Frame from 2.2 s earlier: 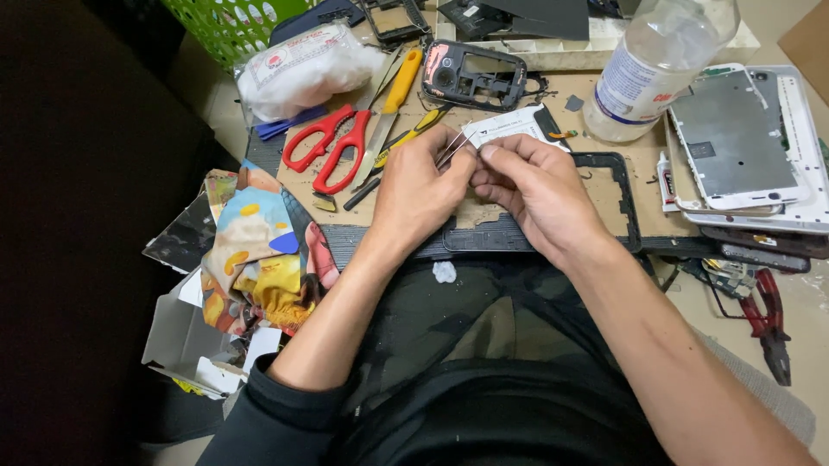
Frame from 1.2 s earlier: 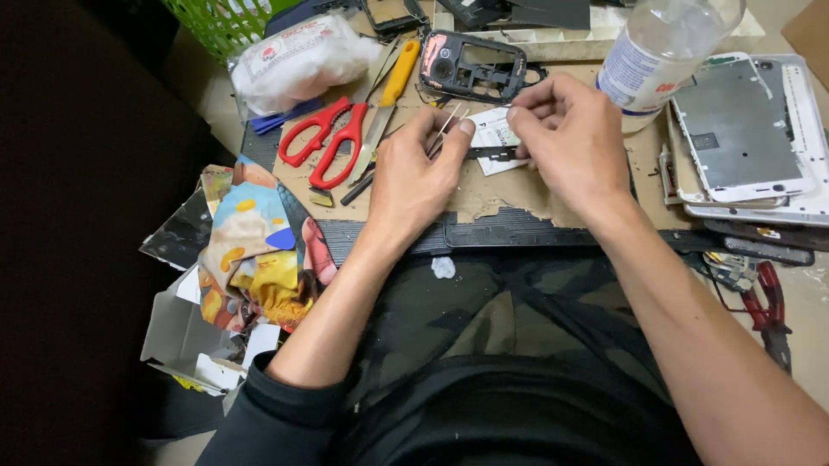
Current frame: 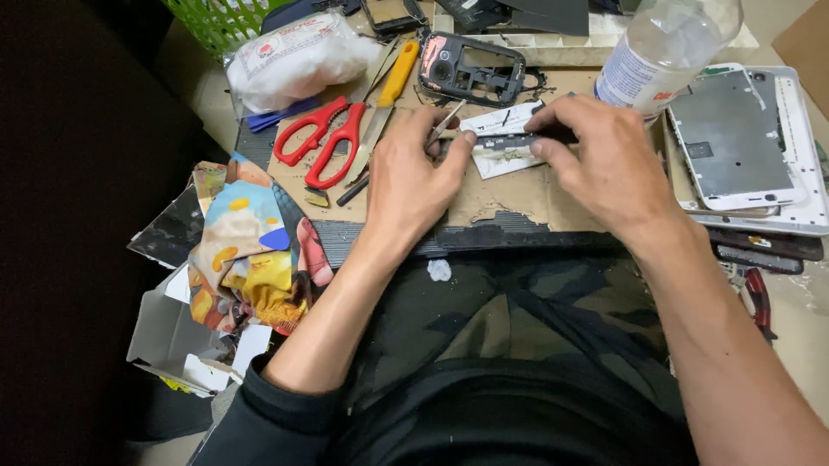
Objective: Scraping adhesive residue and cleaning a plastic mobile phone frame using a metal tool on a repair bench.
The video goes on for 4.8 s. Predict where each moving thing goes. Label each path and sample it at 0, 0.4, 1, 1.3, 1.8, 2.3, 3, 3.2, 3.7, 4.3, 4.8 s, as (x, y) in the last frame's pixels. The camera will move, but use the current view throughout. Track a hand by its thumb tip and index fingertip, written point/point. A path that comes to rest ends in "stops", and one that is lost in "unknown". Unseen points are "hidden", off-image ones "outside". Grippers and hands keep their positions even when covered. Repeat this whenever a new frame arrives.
black plastic phone frame: (512, 140) (515, 130) (518, 65) (545, 81) (550, 84) (540, 84) (548, 88) (546, 88) (540, 93) stops
metal tweezers: (440, 127) (433, 141) (459, 153) (463, 178) (429, 166) (431, 169) (433, 170) (435, 170) stops
left hand: (469, 142)/(455, 130) (463, 132)/(462, 138) (474, 156)/(461, 122) (483, 172)/(486, 155) (446, 148)/(456, 168) (453, 150)/(458, 165) (454, 154)/(461, 160) (458, 156)/(464, 164) (462, 158)/(471, 166) stops
right hand: (540, 144)/(532, 127) (524, 132)/(528, 114) (484, 123)/(476, 86) (526, 125)/(495, 107) (525, 123)/(496, 104) (518, 130)/(488, 104) (534, 126)/(501, 107) (530, 128)/(499, 117) (522, 138)/(492, 134) (515, 146)/(487, 145) (513, 148)/(485, 146)

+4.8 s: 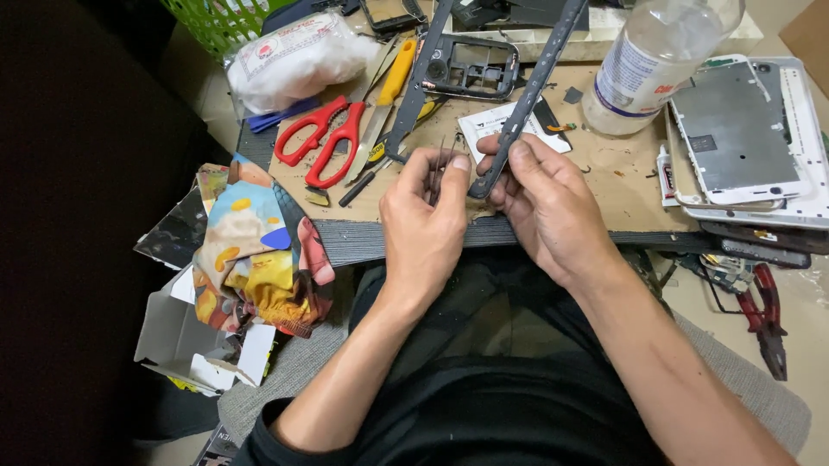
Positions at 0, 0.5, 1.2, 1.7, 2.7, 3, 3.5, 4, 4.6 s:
black plastic phone frame: (532, 91) (562, 114) (523, 118) (519, 120) (527, 119) (546, 104) (498, 87) (498, 108) (497, 110)
metal tweezers: (438, 172) (456, 102) (488, 151) (482, 154) (424, 122) (371, 130) (395, 141) (387, 144) (387, 145)
left hand: (457, 160)/(466, 168) (457, 114)/(479, 112) (513, 148)/(518, 127) (503, 148)/(512, 133) (438, 107)/(443, 95) (391, 112)/(398, 140) (443, 145)/(408, 161) (431, 141)/(399, 156) (429, 141)/(397, 153)
right hand: (511, 146)/(483, 145) (556, 155)/(518, 158) (530, 158)/(514, 153) (533, 164)/(519, 143) (544, 144)/(516, 145) (564, 116)/(529, 116) (544, 125)/(565, 86) (459, 183)/(450, 179) (454, 182)/(450, 191)

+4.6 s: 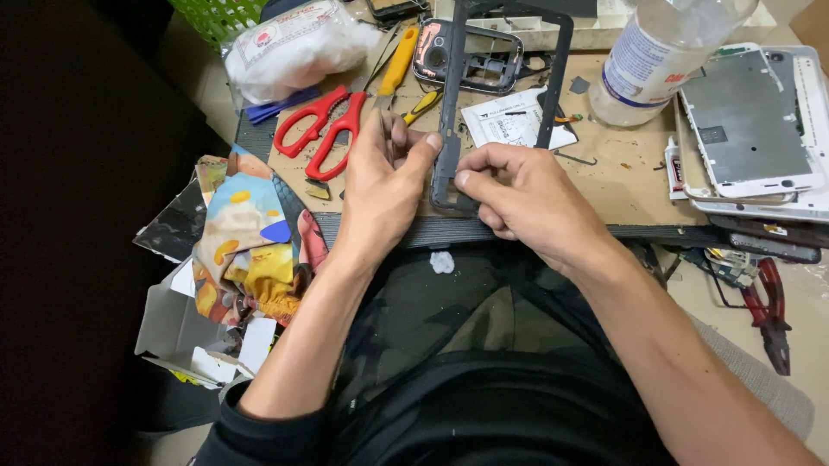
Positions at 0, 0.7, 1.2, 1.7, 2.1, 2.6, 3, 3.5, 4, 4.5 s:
black plastic phone frame: (503, 104) (501, 126) (514, 118) (547, 98) (542, 101) (545, 99) (542, 94) (541, 98) (541, 99) (547, 102)
metal tweezers: (389, 140) hidden hidden hidden (431, 159) (443, 170) stops
left hand: (432, 136)/(399, 148) (424, 138)/(413, 140) (470, 148)/(469, 154) (446, 131)/(471, 157) (436, 155)/(450, 163) (468, 163)/(472, 158) (470, 162)/(475, 159) (467, 164)/(474, 161) (467, 169)/(476, 168) (470, 165)/(480, 163)
right hand: (458, 177)/(453, 187) (602, 106)/(599, 81) (526, 122)/(516, 133) (532, 122)/(542, 124) (501, 144)/(524, 121) (501, 154)/(512, 139) (502, 153)/(511, 136) (501, 157)/(511, 140) (502, 155)/(511, 140) (516, 142)/(510, 150)

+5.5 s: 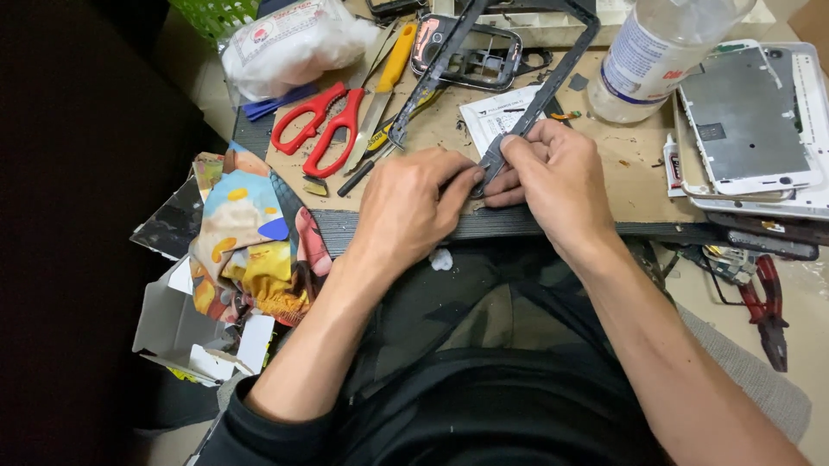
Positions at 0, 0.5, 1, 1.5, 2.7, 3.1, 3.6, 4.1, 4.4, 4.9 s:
black plastic phone frame: (541, 98) (541, 100) (534, 96) (521, 96) (514, 87) (499, 76) (502, 83) stops
metal tweezers: (448, 183) (451, 190) (437, 173) (416, 161) (409, 160) (384, 164) (438, 182) stops
left hand: (472, 171)/(476, 174) (477, 179)/(479, 182) (469, 160)/(478, 164) (448, 142)/(460, 146) (436, 132)/(449, 138) (411, 138)/(417, 138) (454, 173)/(451, 176) stops
right hand: (508, 143)/(504, 153) (509, 142)/(505, 152) (496, 144)/(493, 157) (495, 151)/(483, 160) (470, 152)/(460, 150) (472, 147)/(471, 145) (477, 141)/(472, 142) (493, 133)/(489, 130) (496, 133)/(493, 134) (503, 133)/(499, 136)

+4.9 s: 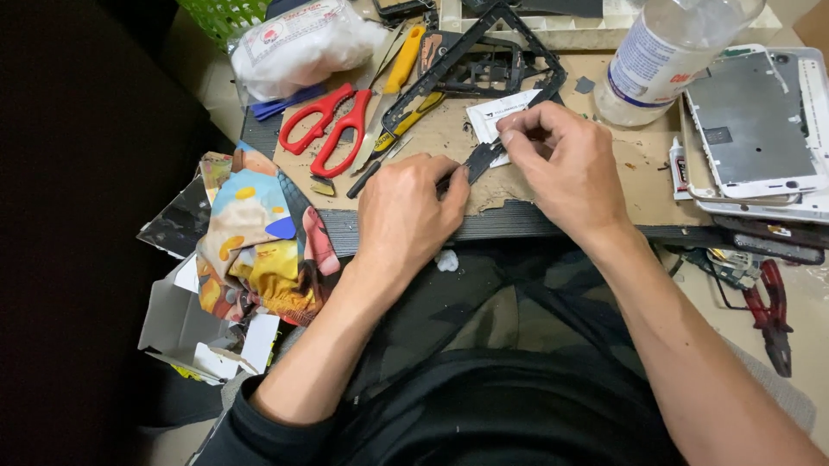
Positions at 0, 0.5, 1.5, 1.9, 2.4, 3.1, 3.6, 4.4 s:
black plastic phone frame: (512, 88) (511, 98) (527, 115) (528, 113) (529, 125) (542, 129) stops
metal tweezers: (444, 183) (445, 183) (445, 172) (442, 165) (475, 171) (448, 125) (422, 148) (416, 163)
left hand: (459, 172)/(458, 174) (460, 171)/(458, 175) (463, 163)/(458, 164) (462, 158)/(453, 152) (475, 175)/(456, 175) (445, 141)/(439, 141) (433, 137)/(439, 135) (432, 154)/(435, 150)
right hand: (510, 135)/(507, 137) (525, 122)/(521, 122) (591, 120)/(630, 186) (593, 149)/(656, 71) (533, 139)/(517, 166) (524, 127)/(503, 152) stops

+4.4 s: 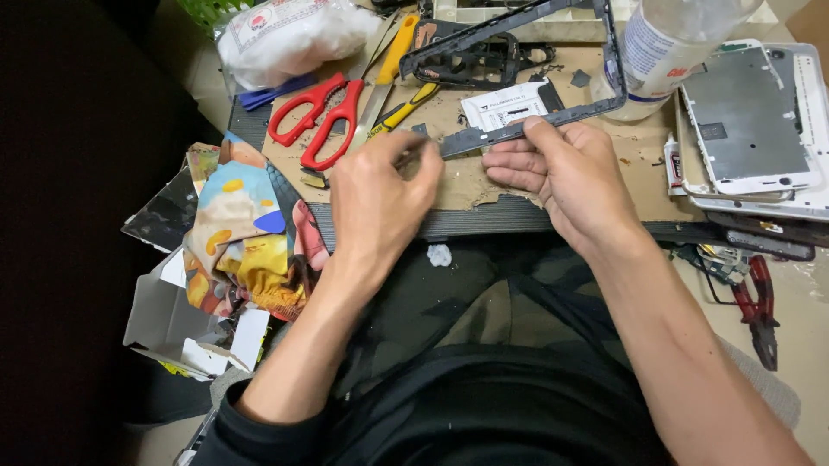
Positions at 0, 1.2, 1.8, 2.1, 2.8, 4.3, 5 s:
black plastic phone frame: (538, 122) (570, 98) (555, 106) (564, 97) (566, 91) stops
metal tweezers: (411, 155) (435, 151) (445, 155) (427, 150) (429, 150) (436, 152) (435, 155)
left hand: (427, 146)/(430, 142) (441, 155)/(439, 153) (450, 158)/(447, 152) (433, 148)/(434, 144) (441, 149)/(436, 143) (442, 152)/(438, 158) (447, 149)/(449, 155)
right hand: (525, 118)/(496, 148) (562, 95)/(549, 98) (511, 107)/(515, 108) (547, 85)/(527, 115) (506, 116)/(506, 111) (507, 111)/(511, 111) (510, 106)/(516, 106)

